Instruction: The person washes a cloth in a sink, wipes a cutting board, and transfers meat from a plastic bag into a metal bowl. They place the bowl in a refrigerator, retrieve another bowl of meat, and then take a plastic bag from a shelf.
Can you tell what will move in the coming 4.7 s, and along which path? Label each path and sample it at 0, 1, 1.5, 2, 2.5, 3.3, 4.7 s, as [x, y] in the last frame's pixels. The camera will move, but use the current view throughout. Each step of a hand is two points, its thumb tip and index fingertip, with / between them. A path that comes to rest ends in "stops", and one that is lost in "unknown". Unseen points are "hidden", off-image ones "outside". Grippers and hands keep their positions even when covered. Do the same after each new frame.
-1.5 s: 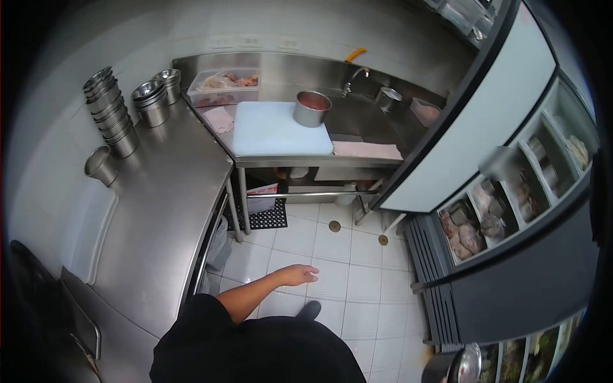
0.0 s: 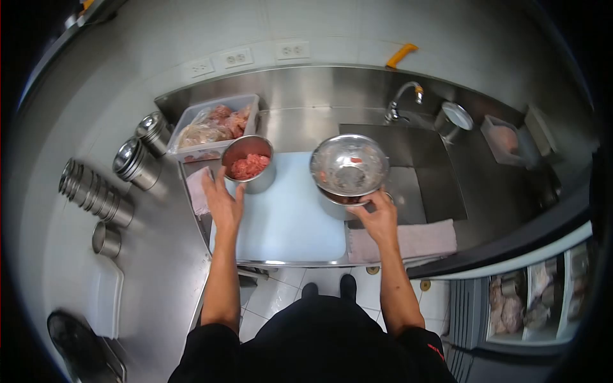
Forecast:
steel pot with brownish meat: [345, 199] [309, 175] [331, 152] [395, 136] [407, 143] [329, 177] [322, 180]
shallow steel bowl: [349, 165] [307, 119] [310, 129] stops
left hand: [244, 185]/[227, 170] [314, 204]/[297, 197] [337, 183]/[325, 170] [398, 162]/[408, 149] [404, 168]/[412, 152] [330, 208]/[316, 199] [329, 208]/[313, 198]
right hand: [350, 209]/[363, 202] [322, 138]/[326, 130] [331, 146]/[334, 134] [392, 143]/[402, 137] [403, 142]/[410, 134] [322, 187]/[313, 174] [332, 183]/[326, 175]

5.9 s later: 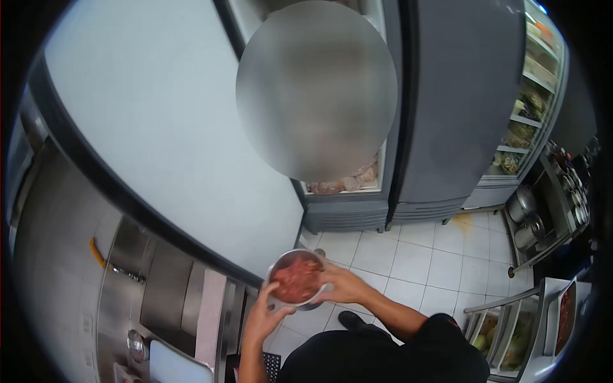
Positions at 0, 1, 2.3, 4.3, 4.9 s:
steel pot with brownish meat: [298, 279] [465, 344] [336, 76] hidden hidden
left hand: [292, 310]/[278, 292] [301, 345]/[299, 340] [328, 328]/[325, 331] outside outside
right hand: [315, 302]/[316, 286] [462, 352]/[467, 357] [334, 76]/[344, 72] [386, 303]/[388, 294] [340, 297]/[338, 294]

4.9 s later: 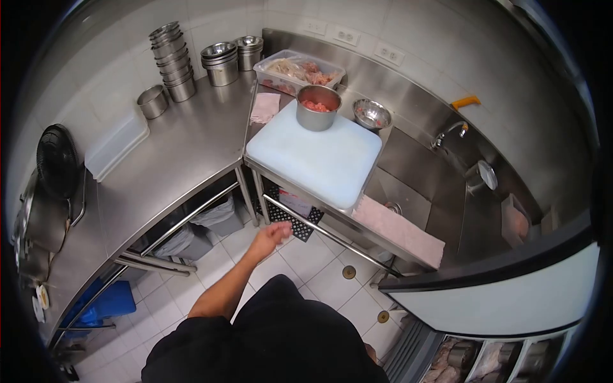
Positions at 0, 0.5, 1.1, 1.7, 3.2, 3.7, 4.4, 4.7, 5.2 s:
steel pot with red meat: [317, 107] [318, 106] [342, 143] [342, 143] [363, 145] [364, 144] [370, 130] stops
large clear plastic bag of meat: [284, 69] [284, 69] [284, 69] [284, 67] [311, 56] [312, 68] [313, 96] [312, 99] [309, 105]
left hand: [287, 230]/[289, 225] [307, 99]/[297, 83] [324, 117]/[329, 109] [298, 83]/[300, 77] [325, 32]/[323, 32] [323, 42]/[322, 44] [329, 89]/[329, 89] [326, 85]/[330, 87] [326, 91]/[326, 91]
right hand: [357, 347]/[359, 343] [346, 308]/[348, 308] [390, 207]/[396, 203] [324, 147]/[328, 133] [345, 150]/[351, 146] [352, 152]/[357, 149] [354, 129]/[360, 120] [328, 107]/[337, 100] [333, 104]/[337, 95]

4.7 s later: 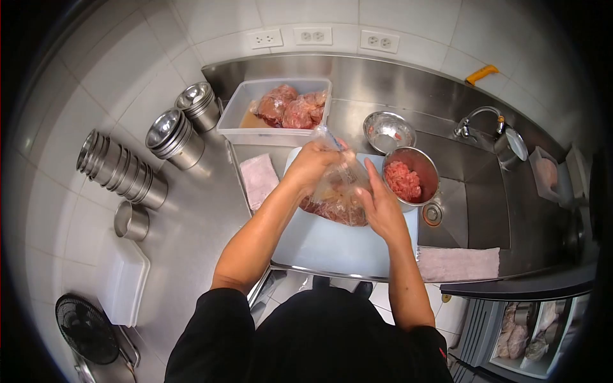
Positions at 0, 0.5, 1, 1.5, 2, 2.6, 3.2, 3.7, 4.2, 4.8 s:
large clear plastic bag of meat: [336, 191] [335, 199] [332, 194] [323, 200] [323, 203] [327, 212] [334, 213] [340, 213] stops
small clear plastic meat bag: hidden hidden hidden [311, 194] [311, 194] [325, 185] [318, 189] [325, 192] [305, 191] [341, 199]
clump of raw sliced meat: hidden hidden hidden hidden hidden hidden hidden hidden [306, 191] [335, 203]
left hand: [344, 154]/[347, 149] [350, 169]/[349, 167] [321, 160]/[318, 142] [264, 161]/[265, 154] [295, 181]/[292, 152] [314, 199]/[314, 171] [305, 209]/[296, 169] [321, 194]/[324, 184] [285, 152]/[291, 163] [350, 156]/[351, 145]
right hand: [361, 190]/[366, 167] [356, 166]/[357, 151] [371, 198]/[370, 174] [386, 230]/[384, 206] [360, 216]/[347, 196] [351, 219]/[337, 203] [360, 217]/[352, 201] [340, 199]/[336, 173] [321, 193]/[319, 160] [356, 177]/[347, 162]

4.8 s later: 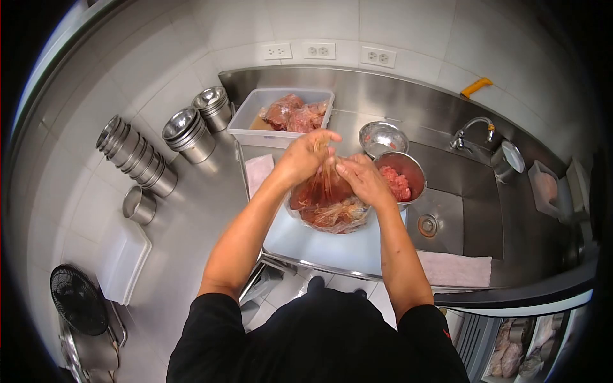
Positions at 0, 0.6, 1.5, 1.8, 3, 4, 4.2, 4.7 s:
small clear plastic meat bag: [323, 184] [326, 180] [317, 156] [376, 122] [410, 170] [411, 149] [409, 147] [389, 172]
clump of raw sliced meat: [321, 191] [326, 187] [315, 164] [374, 126] [408, 175] stops
left hand: [334, 150]/[337, 141] [325, 158]/[323, 153] [282, 121]/[276, 118] [339, 74]/[345, 84] [406, 177]/[405, 175] [413, 141]/[412, 136] [414, 153]/[418, 138] [387, 169]/[381, 152]
right hand: [341, 170]/[335, 158] [341, 164]/[338, 155] [363, 159]/[354, 153] [410, 140]/[401, 136] [414, 157]/[407, 150] [414, 144]/[412, 140] [414, 141]/[411, 132] [405, 189]/[401, 173]

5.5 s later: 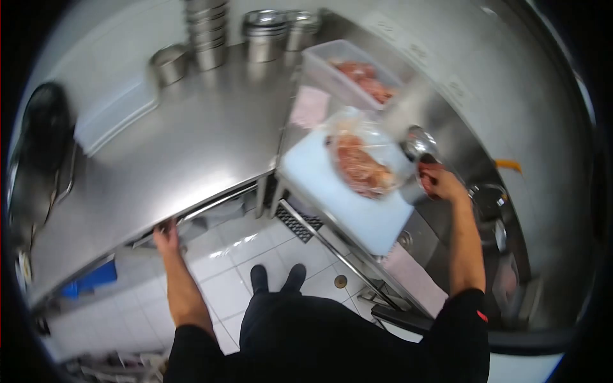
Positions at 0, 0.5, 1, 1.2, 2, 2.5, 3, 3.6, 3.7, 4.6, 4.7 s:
clump of raw sliced meat: [428, 178] [428, 176] [443, 177] [446, 176] [438, 177] [438, 181] [440, 185] [445, 179] stops
left hand: [157, 220]/[160, 216] [210, 251]/[215, 248] [378, 197]/[373, 189] [431, 170]/[438, 146] [436, 164]/[436, 161] [438, 169]/[438, 162] [433, 183]/[431, 176] [453, 161]/[455, 157] [450, 162]/[453, 157] [434, 163]/[433, 163] [439, 164]/[440, 163]
right hand: [430, 186]/[423, 172] [425, 185]/[430, 175] [456, 172]/[451, 167] [459, 171]/[454, 166] [444, 177]/[452, 172] [447, 180]/[442, 181] [445, 180]/[445, 176] [444, 178]/[443, 168] [447, 170]/[445, 167] [457, 179]/[454, 172] [458, 177]/[455, 171]

